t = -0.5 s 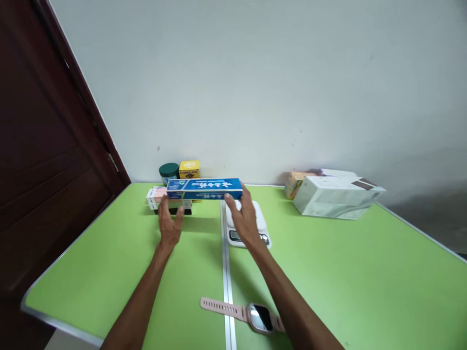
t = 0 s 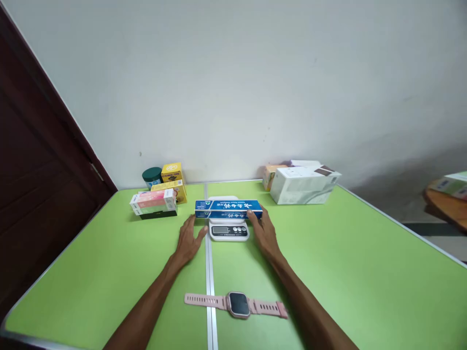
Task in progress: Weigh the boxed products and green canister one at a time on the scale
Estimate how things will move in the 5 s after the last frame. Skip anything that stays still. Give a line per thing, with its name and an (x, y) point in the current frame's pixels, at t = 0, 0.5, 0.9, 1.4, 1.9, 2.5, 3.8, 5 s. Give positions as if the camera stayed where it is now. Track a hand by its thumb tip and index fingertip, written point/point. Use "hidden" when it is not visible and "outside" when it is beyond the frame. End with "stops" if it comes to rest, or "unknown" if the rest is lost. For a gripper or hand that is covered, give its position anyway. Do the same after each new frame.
blue toothpaste box: (228, 209) (228, 208) (233, 209) (319, 233) (314, 208) stops
pink and white box: (153, 201) (153, 201) (153, 201) (153, 201) (153, 201) (153, 201) (178, 190) (225, 208)
left hand: (205, 227)/(197, 215) (193, 223)/(183, 211) (211, 225)/(201, 209) (303, 255)/(270, 224) (303, 229)/(273, 207) (283, 247)/(264, 221) (167, 212)/(157, 201) (208, 230)/(198, 212)
right hand: (251, 210)/(252, 204) (276, 212)/(265, 211) (269, 212)/(261, 206) (358, 230)/(354, 228) (336, 210)/(361, 210) (341, 213)/(360, 217) (189, 195)/(200, 181) (249, 217)/(250, 207)

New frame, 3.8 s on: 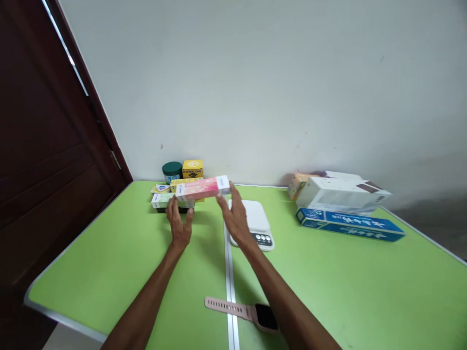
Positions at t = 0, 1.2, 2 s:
pink and white box: (203, 188) (251, 213) (362, 214)
left hand: (189, 209)/(178, 196) (231, 233)/(219, 213) (348, 235)/(317, 207)
right hand: (218, 194)/(228, 181) (283, 227)/(278, 215) (404, 223)/(400, 216)

